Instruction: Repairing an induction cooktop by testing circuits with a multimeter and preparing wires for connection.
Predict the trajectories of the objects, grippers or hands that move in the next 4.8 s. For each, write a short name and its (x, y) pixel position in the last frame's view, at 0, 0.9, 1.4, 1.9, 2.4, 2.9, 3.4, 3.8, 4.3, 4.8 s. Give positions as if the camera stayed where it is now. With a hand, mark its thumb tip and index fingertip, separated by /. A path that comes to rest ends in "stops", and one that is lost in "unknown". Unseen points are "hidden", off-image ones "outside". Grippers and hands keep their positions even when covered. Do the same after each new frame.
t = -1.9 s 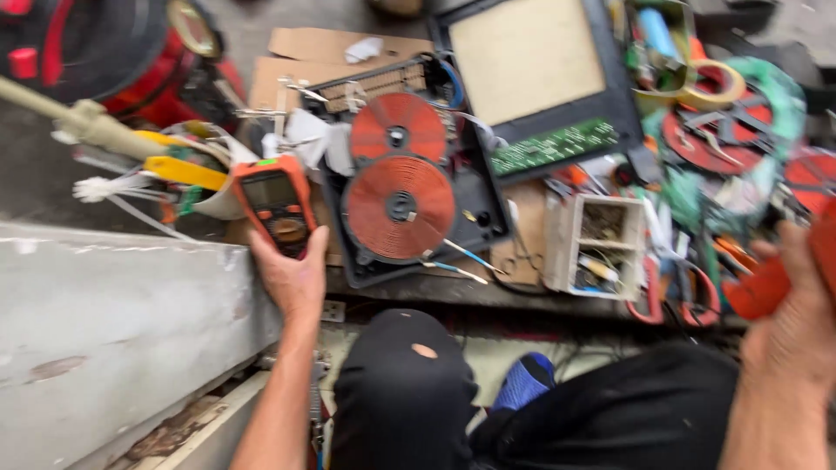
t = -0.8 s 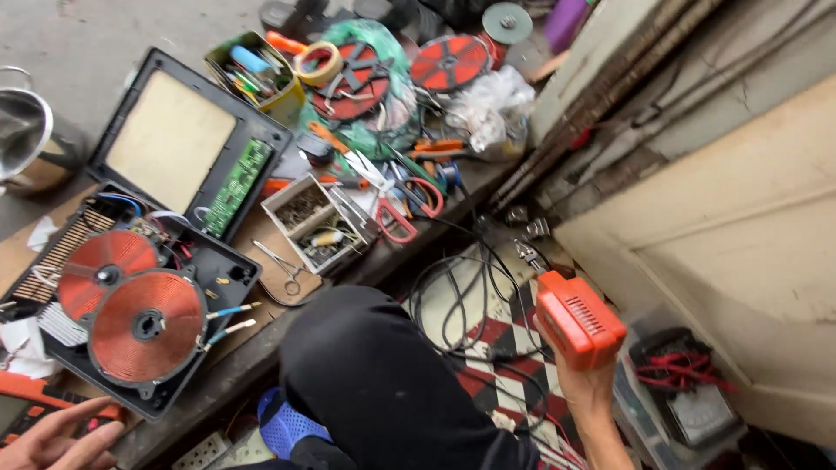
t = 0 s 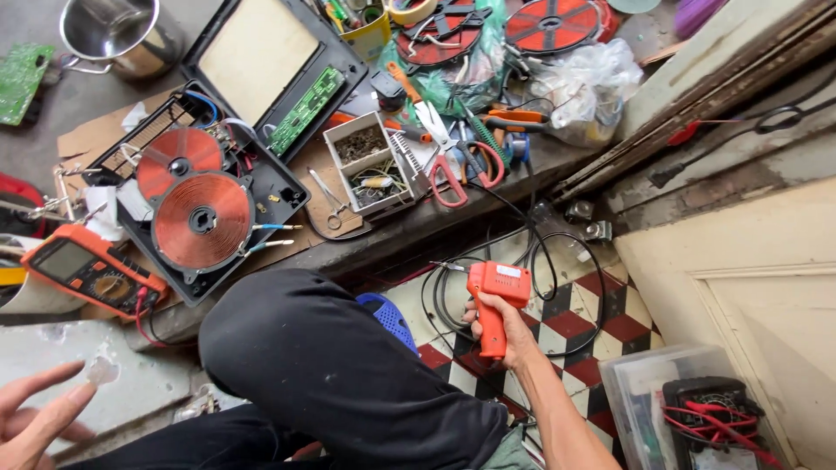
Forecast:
orange soldering gun: (496, 291) (474, 266) (474, 268) (474, 268) (474, 268) (474, 268) (474, 268) (474, 268) (474, 268) hidden
blue solder spool: (517, 148) (517, 148) (517, 148) (561, 125) (340, 205) (124, 298) (89, 308) (90, 318) (135, 312) (173, 322)
right hand: (485, 299)/(472, 305) (463, 277)/(471, 295) (545, 157)/(560, 161) (553, 137)/(567, 129) (385, 206)/(369, 163) (179, 278)/(146, 280) (168, 307)/(135, 272) (158, 305)/(131, 294) (169, 265)/(174, 225) (199, 220)/(211, 191)

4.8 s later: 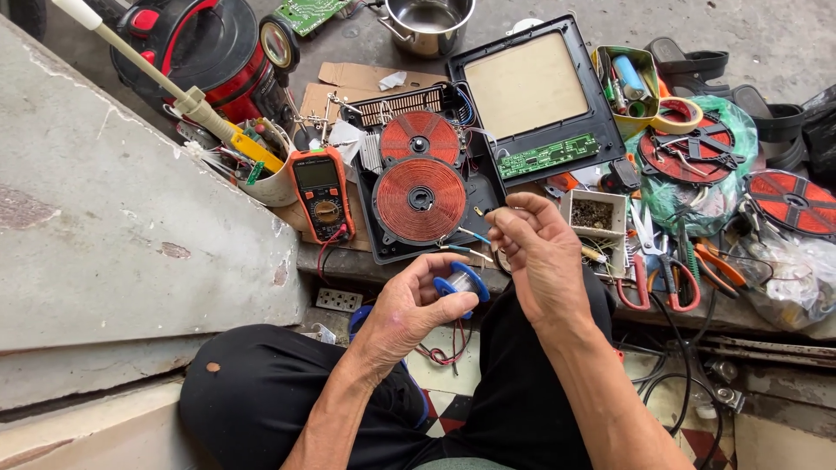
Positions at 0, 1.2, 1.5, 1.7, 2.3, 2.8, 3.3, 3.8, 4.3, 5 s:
blue solder spool: (461, 283) (456, 275) (448, 278) (441, 268) (447, 266) (448, 264) (450, 265) (449, 263) (434, 257) (433, 255)
left hand: (476, 305)/(465, 261) (473, 295)/(454, 251) (480, 307)/(452, 247) (471, 295)/(446, 240) (458, 287)/(443, 245) (458, 283)/(439, 235) (463, 285)/(443, 236) (463, 280)/(441, 232) (454, 267)/(433, 230) (450, 266)/(434, 229)
right hand: (502, 216)/(513, 199) (485, 229)/(475, 243) (468, 248)/(470, 258) (474, 246)/(476, 252) (486, 235)/(481, 237) (482, 237)/(478, 236) (478, 242)/(478, 243) (475, 243)/(471, 244) (453, 258)/(452, 249) (454, 255)/(453, 255)

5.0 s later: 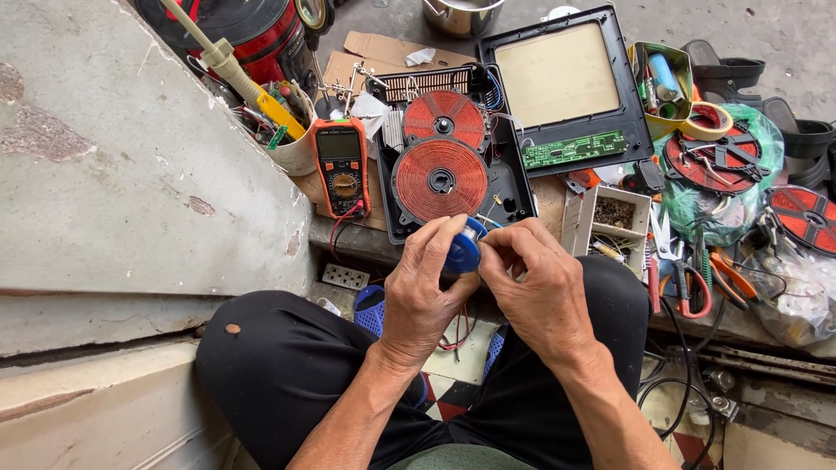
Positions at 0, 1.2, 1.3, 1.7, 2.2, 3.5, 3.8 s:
blue solder spool: (464, 245) (459, 242) (464, 243) (448, 226) (471, 251) (432, 222) (487, 298)
left hand: (477, 258)/(468, 218) (475, 256)/(458, 220) (483, 265)/(462, 220) (440, 229)/(438, 218) (445, 243)/(470, 245) (411, 219)/(437, 219) (465, 299)/(491, 282)
right hand: (483, 247)/(483, 247) (481, 247)/(477, 252) (488, 246)/(484, 254) (504, 269)/(499, 274) (553, 232)/(541, 238) (703, 232)/(679, 237) (688, 182)/(689, 189)

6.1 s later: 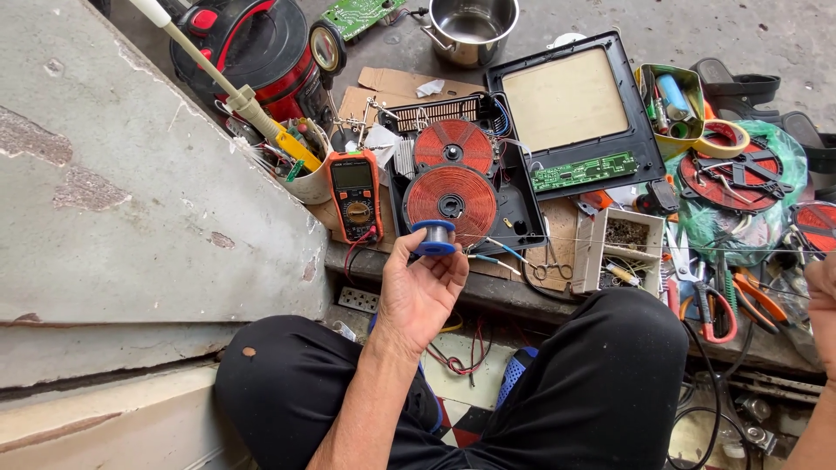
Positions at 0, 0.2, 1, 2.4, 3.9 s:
blue solder spool: (434, 238) (437, 240) (444, 247) (441, 253) (451, 256)
left hand: (418, 233)/(447, 236) (421, 237)/(449, 239) (429, 244)/(461, 245) (431, 251)/(454, 249) (448, 253)/(449, 258)

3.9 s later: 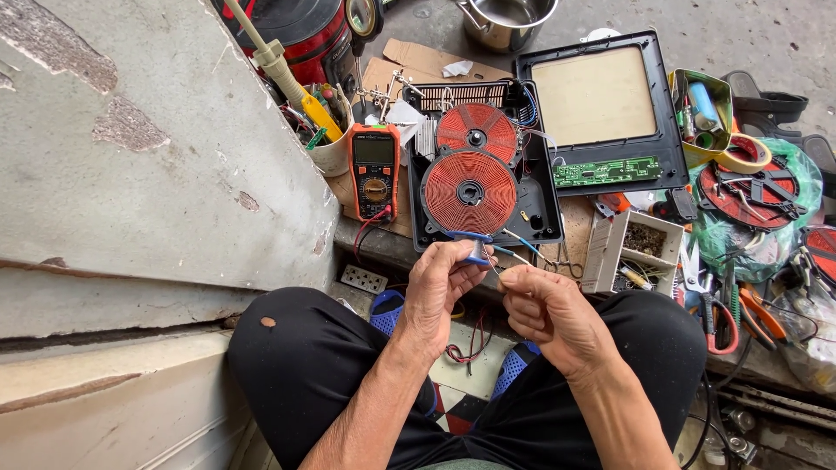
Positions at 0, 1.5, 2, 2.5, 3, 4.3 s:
blue solder spool: (470, 249) (489, 258) (511, 286) (480, 266) (489, 278) (499, 326)
left hand: (468, 246)/(467, 251) (488, 261)/(482, 257) (491, 285)/(495, 277) (469, 265)/(476, 263) (475, 273)/(474, 273) (487, 319)/(488, 324)
right hand: (509, 280)/(504, 282) (505, 226)/(501, 236) outside (525, 292)/(516, 266) (506, 241)/(495, 244) (585, 173)/(576, 176)

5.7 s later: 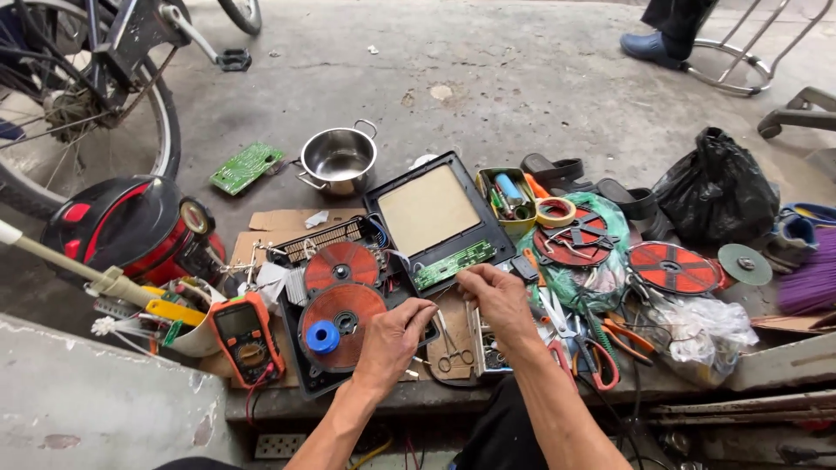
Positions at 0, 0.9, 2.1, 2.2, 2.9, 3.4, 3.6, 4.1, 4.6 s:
length of solder wire: (445, 290) (415, 316) (416, 306) (416, 306) (440, 334) (425, 380) (422, 379) (443, 369) (450, 360)
blue-sleeved coil lead wire: (416, 354) (416, 354) (416, 354) (416, 354) (416, 354) (416, 354) (416, 354) (437, 351) (446, 344)
left hand: (433, 314)/(438, 312) (387, 342)/(393, 342) (399, 319)/(397, 330) (399, 322)/(395, 322) (404, 377)/(406, 381) (402, 387)/(406, 383) (403, 390)/(406, 387) (425, 354)/(431, 351) (441, 350)/(443, 345)
right hand: (460, 277)/(456, 283) (444, 290)/(444, 290) (440, 289)/(441, 292) (438, 290)/(438, 293) (467, 292)/(467, 297) (455, 354)/(450, 364) (443, 358)/(443, 362) (452, 357)/(450, 362) (456, 347)/(454, 355)

